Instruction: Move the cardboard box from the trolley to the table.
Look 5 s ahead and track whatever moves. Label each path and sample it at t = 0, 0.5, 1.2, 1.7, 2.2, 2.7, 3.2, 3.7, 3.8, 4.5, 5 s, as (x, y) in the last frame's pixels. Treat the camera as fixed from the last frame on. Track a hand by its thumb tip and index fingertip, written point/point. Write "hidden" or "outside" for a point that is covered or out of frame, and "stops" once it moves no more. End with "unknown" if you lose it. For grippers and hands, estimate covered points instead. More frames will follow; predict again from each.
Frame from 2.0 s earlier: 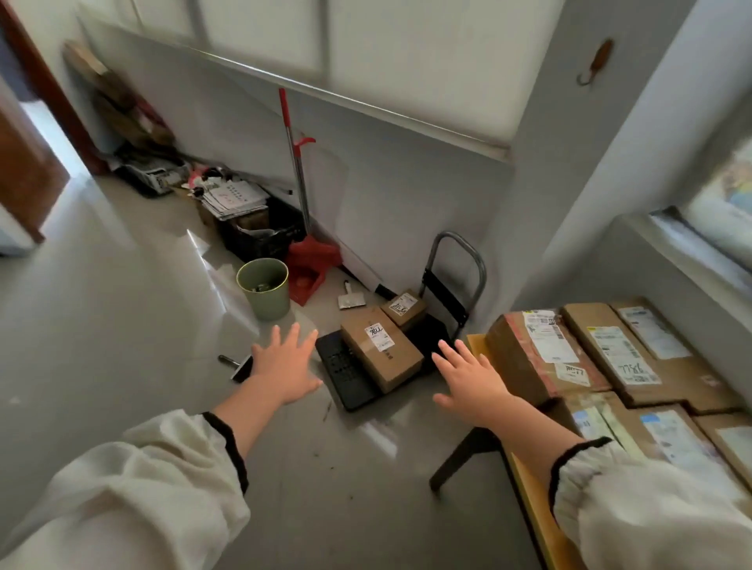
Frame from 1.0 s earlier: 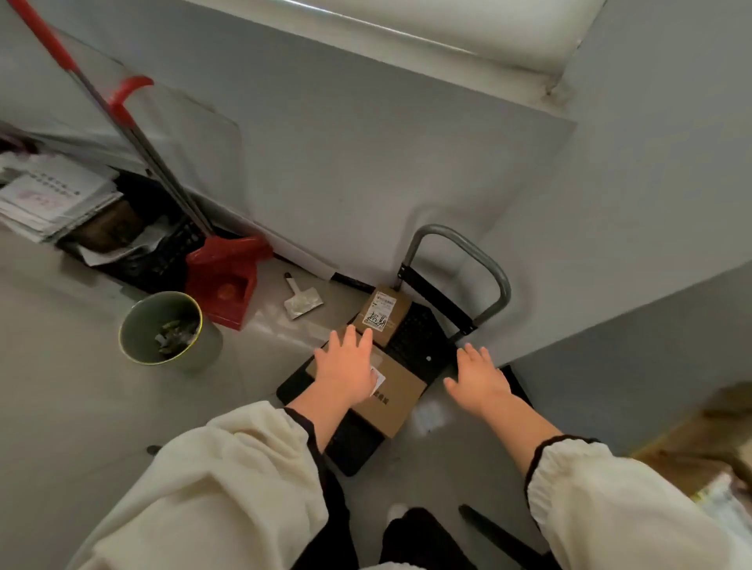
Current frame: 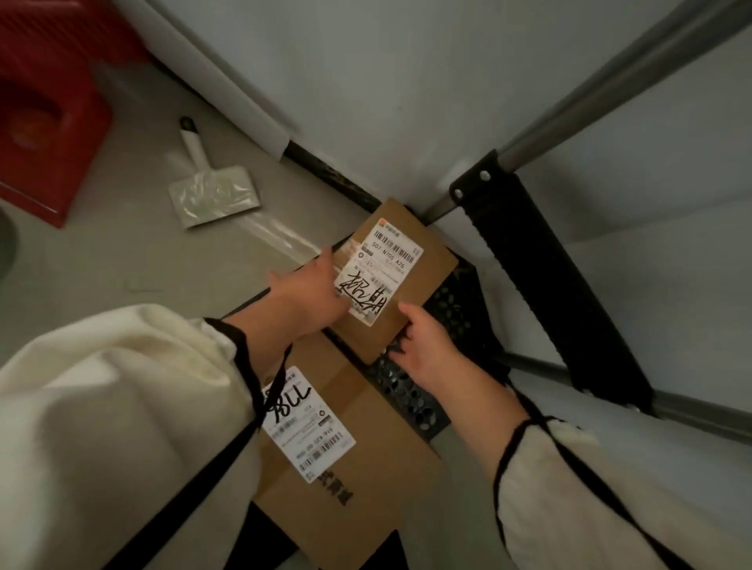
left hand: (346, 296)/(328, 245) (331, 310)/(337, 263) unknown
right hand: (390, 306)/(390, 304) (422, 297)/(410, 281) unknown

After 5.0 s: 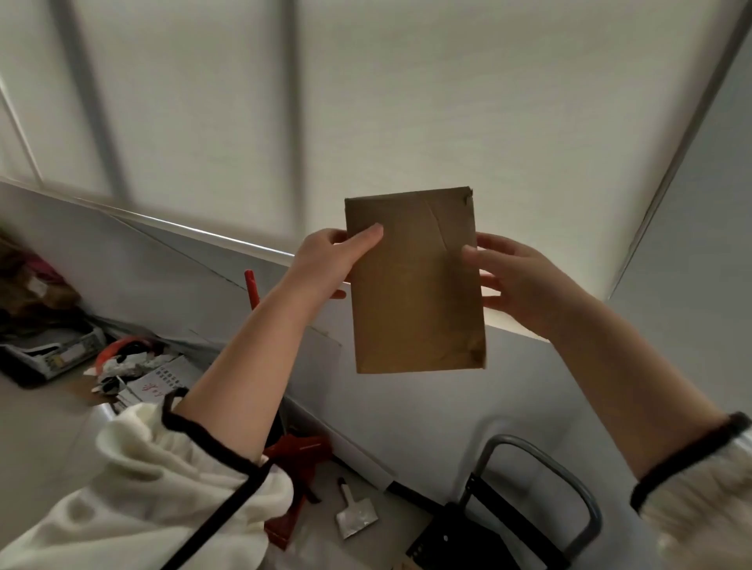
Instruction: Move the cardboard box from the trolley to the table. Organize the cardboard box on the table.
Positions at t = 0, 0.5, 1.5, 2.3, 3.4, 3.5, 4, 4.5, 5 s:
small cardboard box with handwritten label and red-print tape: (416, 281) (414, 299) hidden hidden hidden hidden hidden hidden hidden
left hand: (380, 224)/(366, 239) (386, 238)/(373, 246) outside unknown
right hand: (459, 246)/(453, 238) (459, 270)/(454, 260) unknown

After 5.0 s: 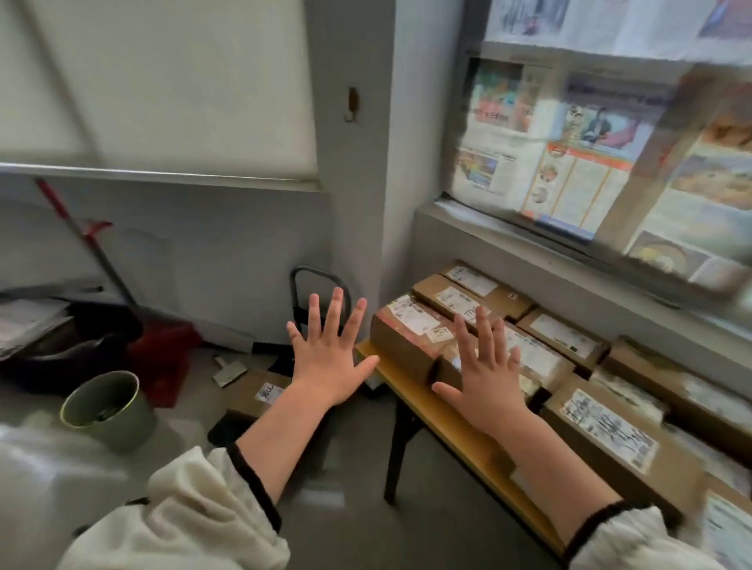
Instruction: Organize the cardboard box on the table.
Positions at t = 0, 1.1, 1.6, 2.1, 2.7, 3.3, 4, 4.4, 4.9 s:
large flat printed cardboard box marked 7786: (261, 395) (261, 395) (271, 388) (280, 406) (271, 409) (274, 412) (268, 360) (229, 275) (193, 184)
left hand: (378, 352)/(356, 295) (237, 330)/(213, 320) (245, 380)/(227, 376) (247, 398)/(235, 397) (242, 426)/(221, 428) (257, 395)/(253, 383) (241, 355)/(240, 351) (203, 286)/(196, 280) (164, 206)/(153, 194)
right hand: (427, 380)/(465, 310) (298, 330)/(310, 315) (303, 379)/(317, 376) (302, 400)/(316, 398) (289, 379)/(300, 372) (282, 416)/(295, 423) (277, 370)/(288, 367) (253, 276)/(250, 260) (239, 199)/(231, 174)

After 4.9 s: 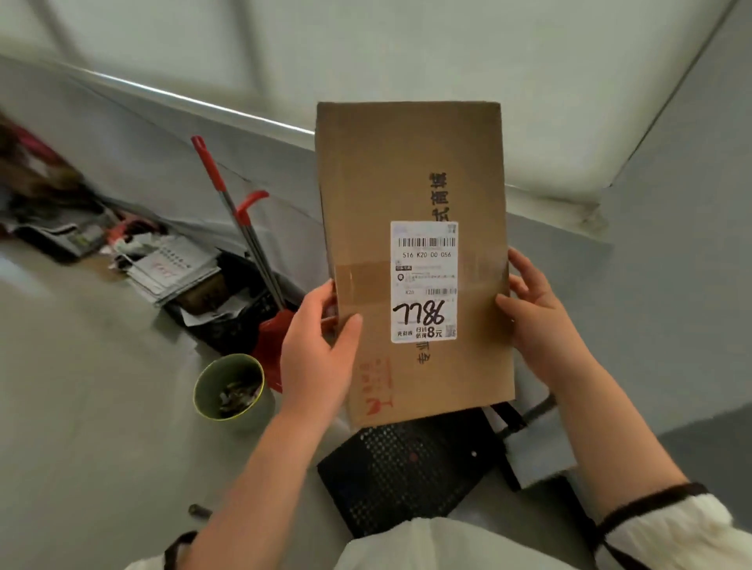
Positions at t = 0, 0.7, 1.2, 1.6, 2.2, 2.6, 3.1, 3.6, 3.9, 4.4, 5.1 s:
large flat printed cardboard box marked 7786: (417, 261) outside (484, 35) (416, 119) (216, 212) (92, 279) outside (174, 424) hidden (199, 554) outside
left hand: (357, 312)/(341, 280) (566, 125)/outside (367, 87)/outside (310, 239)/(317, 213) (81, 401)/(20, 382) outside outside outside unknown
right hand: (492, 296)/(498, 246) (547, 168)/(532, 133) (587, 113)/(588, 61) (478, 186)/(521, 52) (377, 405)/(391, 346) (310, 468)/(285, 425) unknown

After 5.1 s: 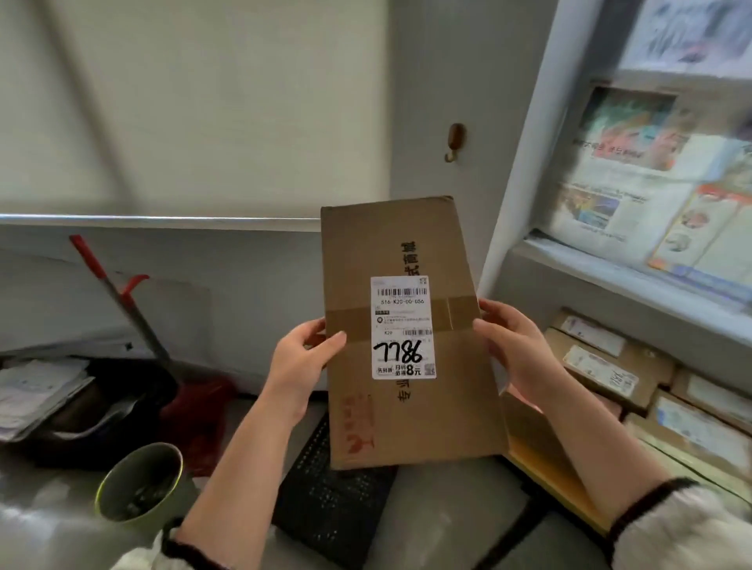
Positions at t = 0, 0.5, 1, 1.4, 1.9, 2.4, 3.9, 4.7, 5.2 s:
large flat printed cardboard box marked 7786: (411, 333) (702, 393) outside outside hidden hidden outside stops
left hand: (344, 334)/(344, 325) (615, 371)/(604, 349) outside outside outside outside outside outside outside
right hand: (467, 320)/(467, 305) outside outside outside unknown

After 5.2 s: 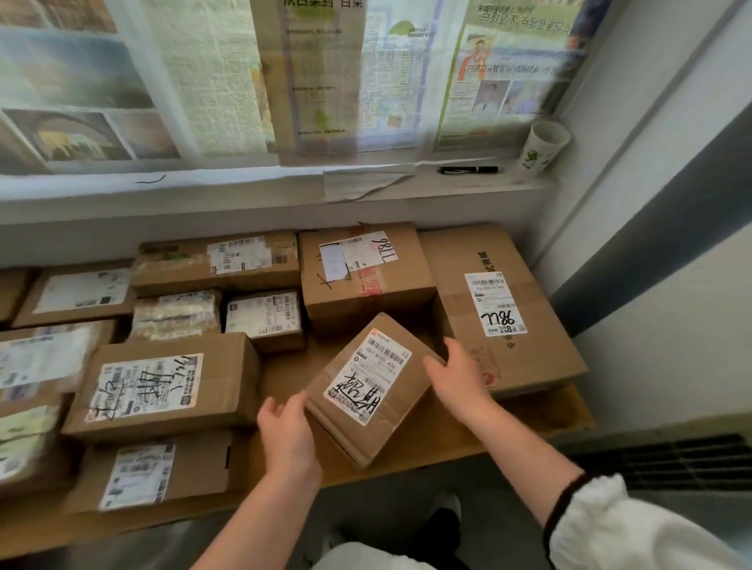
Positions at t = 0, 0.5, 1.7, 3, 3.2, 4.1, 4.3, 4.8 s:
small cardboard box with handwritten label and red-print tape: (370, 388) (385, 352) stops
thin brown cardboard box with yellow-marked label: (153, 472) (153, 472) (158, 476) (187, 471) stops
medium cardboard box with heavily scribbled label: (162, 385) (162, 385) (162, 385) (162, 385) (162, 385) (179, 384) (185, 384) (228, 357)
left hand: (301, 393)/(272, 393) (335, 352)/(339, 347) (62, 502)/(68, 493) (109, 501)/(107, 479) (106, 500)/(106, 480) (100, 408)/(88, 389) (97, 408)/(96, 387) (131, 372)/(111, 337)
right hand: (425, 353)/(446, 330) (422, 346)/(425, 341) (214, 463)/(221, 463) (220, 481)/(234, 477) (221, 479)/(237, 472) (218, 412)/(232, 381) (225, 412)/(241, 377) (304, 394)/(303, 372)

